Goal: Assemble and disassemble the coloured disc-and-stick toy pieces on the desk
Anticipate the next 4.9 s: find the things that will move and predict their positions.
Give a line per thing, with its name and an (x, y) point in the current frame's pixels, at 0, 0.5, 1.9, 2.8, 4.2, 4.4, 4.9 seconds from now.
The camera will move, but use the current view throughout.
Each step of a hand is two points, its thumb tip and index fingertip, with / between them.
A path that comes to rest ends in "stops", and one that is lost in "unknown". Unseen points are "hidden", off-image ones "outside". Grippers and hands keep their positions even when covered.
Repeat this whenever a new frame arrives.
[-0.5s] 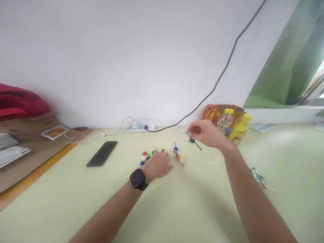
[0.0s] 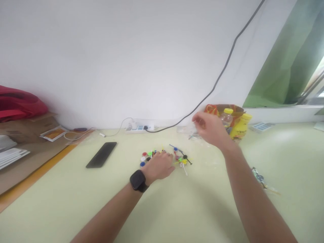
clear plastic bag: (188, 131) (210, 136) (212, 142) stops
green toy disc: (181, 160) (181, 160) (173, 141) hidden (173, 158) (170, 152) (170, 152)
green toy stick: hidden hidden (174, 140) (183, 145) hidden hidden hidden
red toy disc: (177, 157) (177, 157) (177, 157) (177, 157) (180, 155) (183, 147) (172, 141)
red toy stick: (179, 159) (179, 159) (179, 159) hidden (181, 157) (183, 147) (174, 143)
left hand: (174, 167)/(172, 164) (176, 160)/(178, 164) (172, 143)/(172, 145) (174, 154)/(174, 154) (169, 156)/(174, 158) (168, 154)/(172, 154) (172, 143)/(174, 139)
right hand: (199, 125)/(194, 125) (214, 132)/(210, 132) (170, 146)/(167, 139) (182, 147)/(179, 143) (180, 155)/(182, 153) (180, 148)/(183, 145) (170, 141)/(172, 134)

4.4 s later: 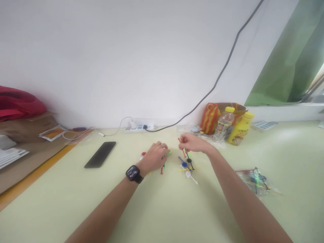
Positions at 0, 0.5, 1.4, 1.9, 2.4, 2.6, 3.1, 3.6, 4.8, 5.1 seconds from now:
red toy disc: (182, 147) (170, 141) (175, 163) (174, 165) hidden hidden hidden (174, 154) stops
red toy stick: (182, 148) (172, 143) (187, 142) (187, 143) stops
blue toy disc: (184, 165) (184, 165) (184, 165) (184, 165) (188, 164) (189, 164) (187, 161) (185, 156) (167, 160) (164, 157)
blue toy stick: (183, 163) (183, 163) (183, 163) (183, 163) (183, 165) (188, 164) (187, 160) (184, 156) (192, 153) (192, 154)
yellow toy stick: (185, 169) (185, 169) (185, 169) (185, 169) (185, 169) (185, 169) (185, 169) (185, 169) (185, 169) (197, 175)
left hand: (167, 155)/(172, 154) (171, 144)/(173, 140) (174, 158)/(176, 160) (176, 170)/(182, 170) (172, 161)/(176, 163) (171, 159)/(174, 163) (172, 165)/(175, 168) (175, 164)/(176, 163) (169, 163)/(171, 164) (171, 159)/(172, 155)
right hand: (180, 148)/(183, 145) (169, 141)/(171, 134) (188, 145)/(186, 143) (185, 158)/(186, 159) (189, 169)/(190, 168) (190, 165)/(191, 165) (190, 162)/(188, 162) (187, 157)/(185, 156) (190, 153)/(190, 152) (194, 177)/(193, 169)

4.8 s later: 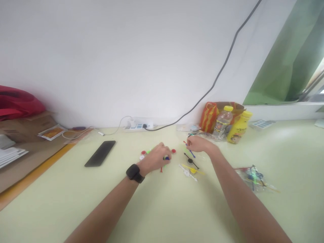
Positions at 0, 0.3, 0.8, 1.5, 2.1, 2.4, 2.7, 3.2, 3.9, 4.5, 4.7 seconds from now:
yellow toy disc: (193, 171) (194, 171) (181, 147) (171, 140) (172, 153) (173, 161) (174, 159) (174, 156) stops
yellow toy stick: (193, 171) (195, 172) (181, 147) (172, 138) (190, 141) hidden hidden hidden hidden hidden (191, 149)
white toy disc: (187, 173) (187, 173) (187, 173) (187, 173) (187, 173) (187, 173) (187, 174) (180, 155) (171, 137) (168, 147) (169, 152)
white toy stick: (189, 173) (189, 173) (189, 173) (189, 173) (189, 173) (189, 173) (190, 174) (181, 157) (172, 138) (175, 136) (189, 134)
left hand: (169, 161)/(171, 162) (171, 157)/(171, 154) (177, 148)/(178, 143) (174, 143)/(175, 139) (176, 164)/(176, 167) (173, 164)/(173, 165) (172, 160)/(175, 161) (174, 151)/(177, 146) (172, 139)/(172, 136) (175, 147)/(174, 147) (173, 155)/(170, 154)
right hand: (189, 151)/(189, 151) (194, 175)/(192, 167) (184, 148)/(183, 148) (174, 142)/(172, 141) (190, 145)/(190, 143) (188, 149)/(190, 149) (187, 177)/(190, 171) (184, 153)/(181, 152) (170, 136)/(169, 137) (178, 137)/(174, 139) (189, 138)/(188, 137)

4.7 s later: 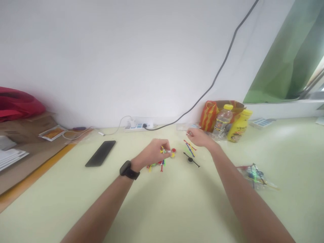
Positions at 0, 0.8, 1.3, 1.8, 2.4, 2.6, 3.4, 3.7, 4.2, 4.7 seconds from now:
white toy disc: (169, 151) (168, 157) (168, 160) stops
white toy stick: (188, 133) hidden hidden hidden hidden hidden hidden hidden (192, 150) (192, 150)
black toy disc: (190, 159) (190, 159) (189, 159) (184, 150) (174, 140) (171, 137) (177, 166) (176, 164) (173, 163) (171, 161)
black toy stick: (192, 160) (191, 160) (191, 160) (184, 151) (174, 138) (173, 137) (188, 152) (186, 154) stops
left hand: (173, 154)/(169, 154) (172, 165)/(169, 164) (170, 162)/(171, 162) (171, 157)/(170, 153) (177, 147)/(177, 139) (174, 141)/(173, 135) (179, 170)/(177, 170) (180, 164)/(183, 157) (183, 169)/(187, 164) (195, 213)/(190, 213)
right hand: (188, 137)/(187, 137) (176, 158)/(173, 158) (191, 164)/(190, 160) (186, 153)/(183, 151) (177, 141)/(177, 141) (175, 140)/(175, 138) (187, 148)/(185, 146) (181, 146)/(179, 144) (215, 147)/(211, 144) (186, 159)/(187, 148)

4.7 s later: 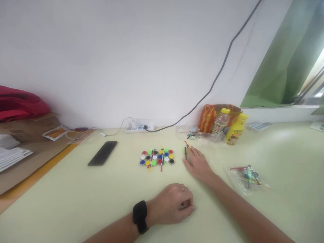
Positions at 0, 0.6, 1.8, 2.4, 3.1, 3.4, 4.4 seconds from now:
clear plastic bag: (247, 178) (247, 178) (247, 178) (247, 178) (247, 178) (238, 177) (206, 156)
red toy stick: (187, 145) (185, 147) (178, 161) stops
black toy stick: (186, 153) (186, 158) (177, 162) stops
red toy stick: (237, 169) (237, 169) (237, 169) (237, 169) hidden hidden (203, 156)
green disc-and-stick toy: (249, 173) (249, 173) (249, 173) (249, 173) hidden hidden (210, 157)
left hand: (192, 210)/(188, 210) (192, 210)/(187, 210) (182, 188)/(185, 177) (188, 199)/(193, 187) (188, 199)/(192, 193) stops
right hand: (186, 160)/(186, 149) (187, 163)/(183, 157) (182, 168)/(178, 166) (187, 166)/(183, 162) (211, 154)/(209, 146) (224, 156)/(222, 150) (212, 147)/(214, 143)

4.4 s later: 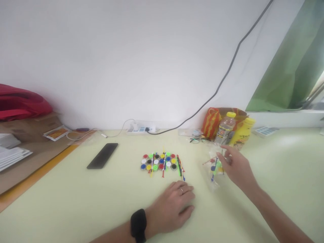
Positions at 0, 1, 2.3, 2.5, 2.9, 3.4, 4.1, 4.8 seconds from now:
clear plastic bag: (216, 167) (207, 133) hidden hidden hidden hidden hidden hidden
red toy disc: hidden (197, 159) (191, 138) (189, 138) (189, 155) (186, 155) stops
red toy stick: (208, 162) (199, 158) (192, 141) (191, 136) (199, 140) (196, 147) (191, 156) (192, 157)
green disc-and-stick toy: (216, 164) (201, 165) (201, 165) (201, 165) (201, 165) (201, 165) (201, 165) (193, 143)
blue disc-and-stick toy: (213, 170) (203, 172) stops
left hand: (192, 209)/(197, 203) (192, 210)/(196, 204) (193, 142)/(194, 138) (192, 142)/(193, 142) (191, 160)/(193, 159) (188, 161)/(188, 161) (186, 160)/(187, 158) (193, 148)/(194, 144)
right hand: (219, 153)/(220, 148) (221, 126)/(218, 125) (194, 140)/(192, 139) (191, 141)/(190, 141) (199, 144)/(195, 146) (203, 135)/(198, 134) (198, 164)/(198, 162) (193, 140)/(197, 144)

